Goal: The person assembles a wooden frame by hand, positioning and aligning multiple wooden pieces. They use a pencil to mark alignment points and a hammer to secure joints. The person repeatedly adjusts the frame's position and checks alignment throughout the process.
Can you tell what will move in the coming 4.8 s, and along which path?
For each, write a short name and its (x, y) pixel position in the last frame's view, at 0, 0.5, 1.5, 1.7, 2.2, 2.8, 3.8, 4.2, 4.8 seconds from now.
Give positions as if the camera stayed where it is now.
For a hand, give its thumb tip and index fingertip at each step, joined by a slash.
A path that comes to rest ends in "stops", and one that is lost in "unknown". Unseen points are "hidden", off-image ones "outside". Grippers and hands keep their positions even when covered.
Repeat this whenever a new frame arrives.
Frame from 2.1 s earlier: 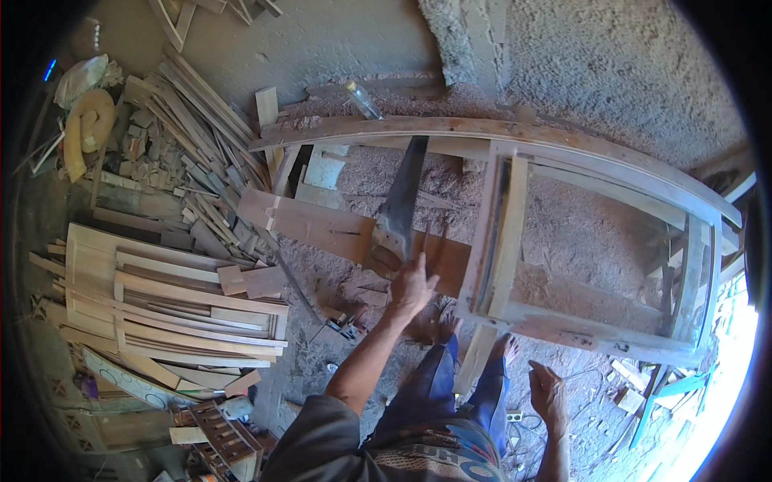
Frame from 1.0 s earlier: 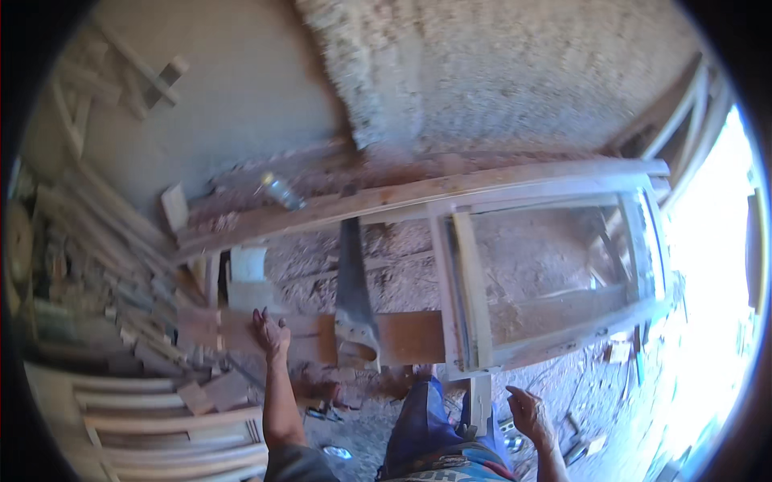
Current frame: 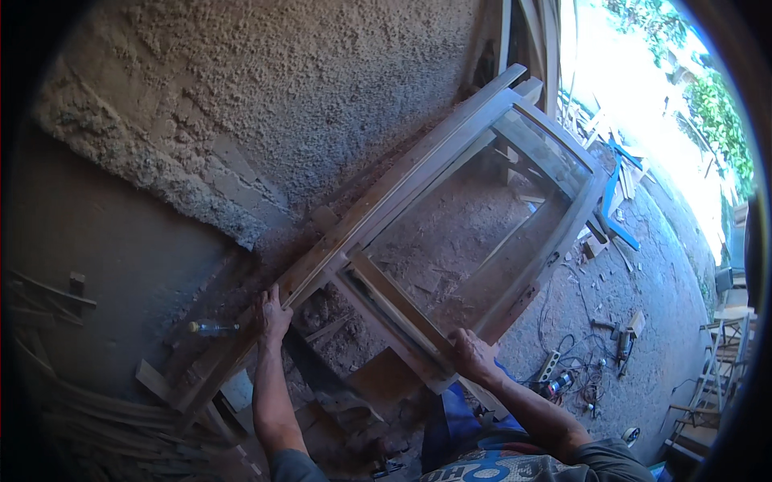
long wooden straightedge board: (356, 219) (422, 189) (536, 270) (528, 276) (524, 288) (519, 301) (551, 260) (552, 258) (556, 254)
short thin wooden slat: (404, 302) (584, 290) (539, 328) stops
left hand: (286, 308)/(275, 286) (303, 336)/(293, 323) (455, 362)/(434, 339) (455, 358)/(436, 335) (448, 352)/(435, 326) (450, 360)/(437, 332) (429, 376)/(416, 349) (428, 377)/(417, 350) (420, 372)/(418, 348)
right hand: (449, 348)/(453, 340) (561, 329)/(567, 323) (530, 264)/(534, 248) (530, 265)/(532, 250) (514, 325)/(513, 309) (486, 376)/(484, 360) (523, 227)/(551, 214) (522, 228)/(548, 213) (522, 224)/(537, 204)

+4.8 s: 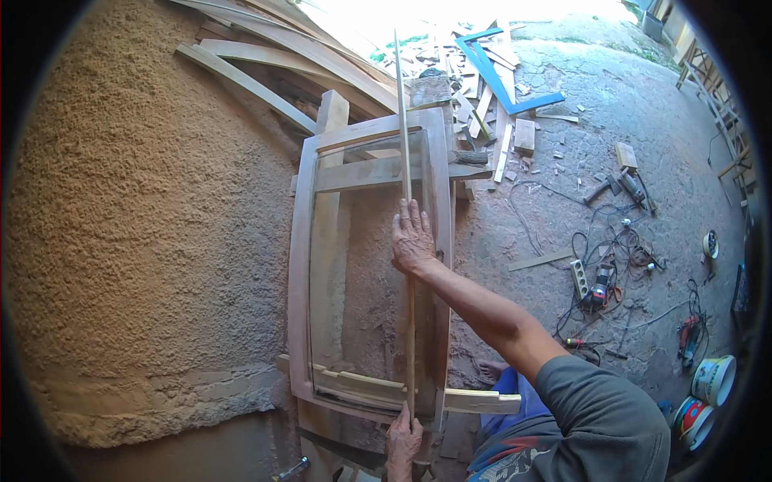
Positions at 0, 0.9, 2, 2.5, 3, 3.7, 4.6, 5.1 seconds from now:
long wooden straightedge board: (410, 283) (410, 323) (408, 326) (422, 311) (423, 300) (426, 329) (426, 335) (427, 304)
left hand: (418, 421)/(405, 404) (411, 433)/(403, 417) (412, 449)/(402, 434) (429, 451)/(409, 434) (435, 445)/(404, 430) (438, 424)/(408, 413) stops
right hand: (402, 245)/(400, 213) (397, 259)/(393, 225) (405, 281)/(395, 247) (418, 269)/(425, 235) (412, 246)/(426, 213) (415, 236)/(428, 203) (417, 233)/(430, 200) (413, 244)/(430, 208)

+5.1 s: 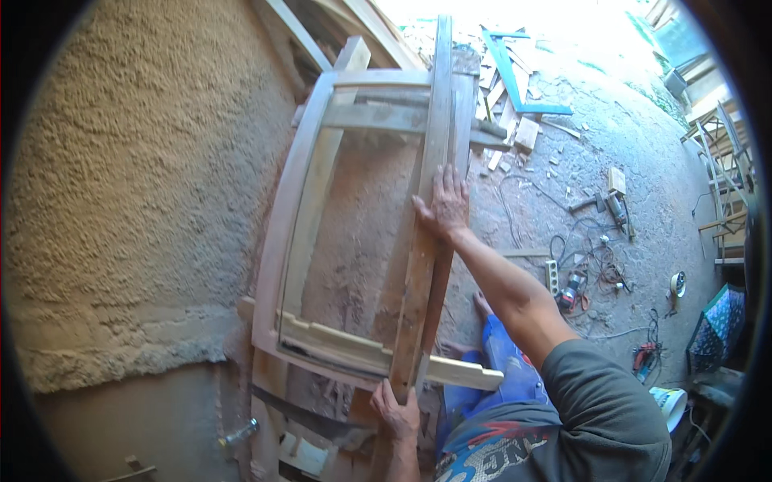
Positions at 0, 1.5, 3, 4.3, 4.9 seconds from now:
long wooden straightedge board: (422, 261) (423, 268) (423, 285) (434, 259) (427, 208)
left hand: (414, 392)/(387, 381) (413, 392)/(387, 381) (414, 391)/(386, 380) (420, 265)/(423, 228) (416, 266)/(432, 217)

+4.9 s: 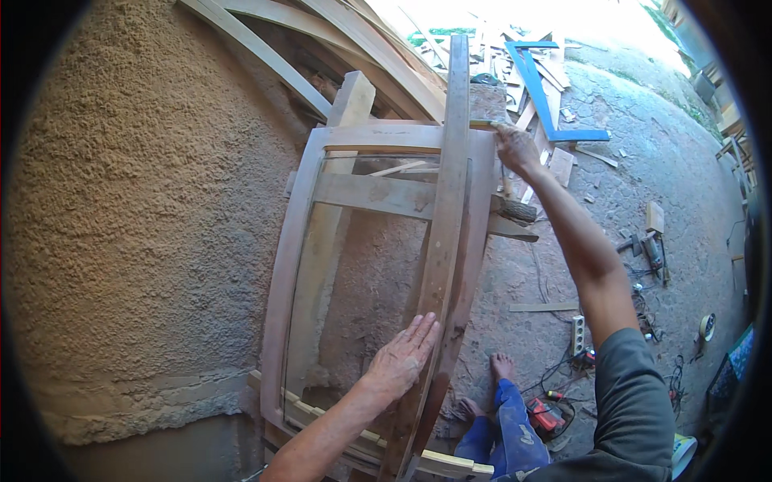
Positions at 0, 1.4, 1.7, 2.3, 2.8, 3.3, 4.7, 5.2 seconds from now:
long wooden straightedge board: (432, 307) (428, 359) (429, 358) (438, 359) stops
yellow pencil: (485, 124) (541, 249) (501, 285) (477, 299) (466, 307) (485, 222) (450, 470) (514, 181)
left hand: (416, 370)/(435, 323) (423, 364)/(448, 289) (424, 367)/(448, 288) (438, 363)/(458, 284) (447, 332)/(460, 290) (446, 331)/(457, 293) (437, 357)/(456, 286) (444, 357)/(463, 289)
right hand: (501, 132)/(495, 124) (518, 243)/(517, 231) (488, 274)/(485, 265) (466, 287)/(471, 277) (455, 296)/(466, 286) (475, 215)/(478, 209) (428, 466)/(430, 458) (495, 173)/(496, 172)

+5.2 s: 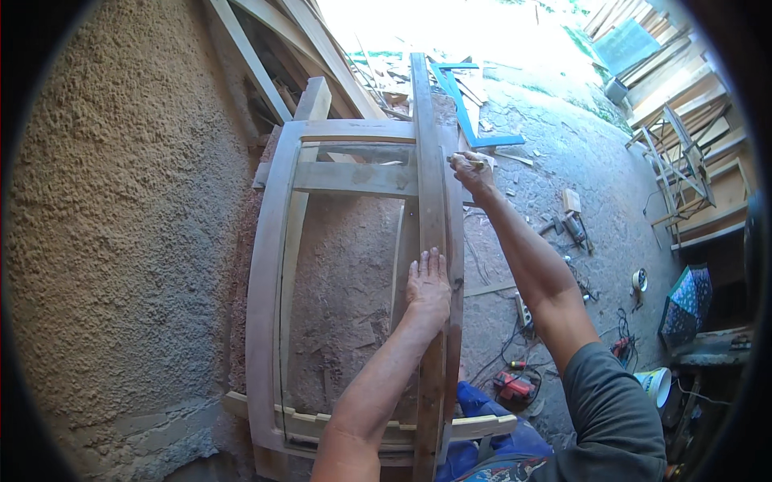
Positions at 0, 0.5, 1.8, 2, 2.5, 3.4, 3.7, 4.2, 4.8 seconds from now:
yellow pencil: (469, 163) (457, 135) (460, 131) (457, 134) (445, 140) (453, 165) (460, 222) (465, 294) (464, 333)
left hand: (436, 322)/(440, 256) (435, 287)/(437, 257) (438, 294)/(439, 257) (439, 299)/(441, 257) (437, 313)/(437, 260) (437, 313)/(438, 258) (435, 330)/(439, 253) (436, 301)/(439, 250) (436, 309)/(441, 275)
right hand: (455, 157)/(452, 158) (437, 136)/(439, 145) (442, 136)/(441, 140) (449, 133)/(444, 139) (435, 142)/(437, 142) (441, 165)/(443, 169) (447, 215)/(448, 217) (452, 283)/(451, 280) (450, 319)/(451, 317)

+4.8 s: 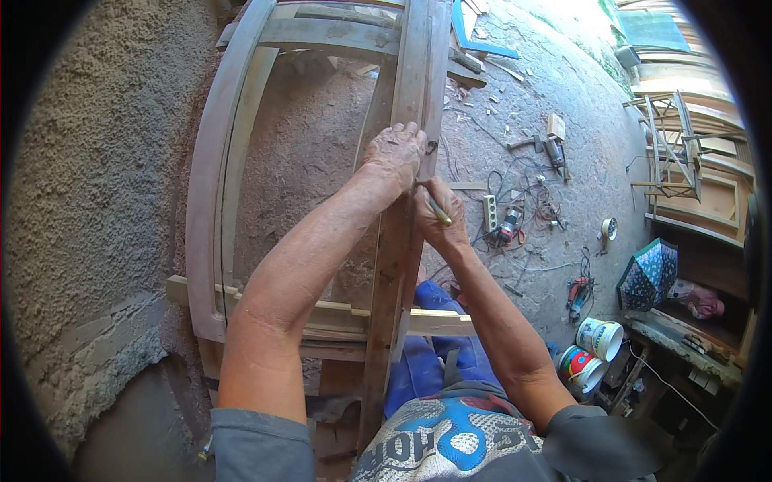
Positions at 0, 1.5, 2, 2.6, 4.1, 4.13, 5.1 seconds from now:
long wooden straightedge board: (398, 211) (389, 260) (390, 267) (387, 270) (385, 294) stops
yellow pencil: (435, 207) (431, 176) (430, 187) (419, 297) (417, 325) (418, 325) (405, 371)
left hand: (406, 178)/(415, 141) (390, 270)/(402, 188) (391, 271)/(404, 189) (390, 268)/(402, 189) (389, 290)/(398, 225) stops
right hand: (421, 188)/(422, 187) (420, 169)/(420, 168) (419, 181)/(421, 181) (408, 281)/(409, 277) (406, 309)/(406, 306) (407, 309)/(406, 306) (396, 356)/(399, 352)

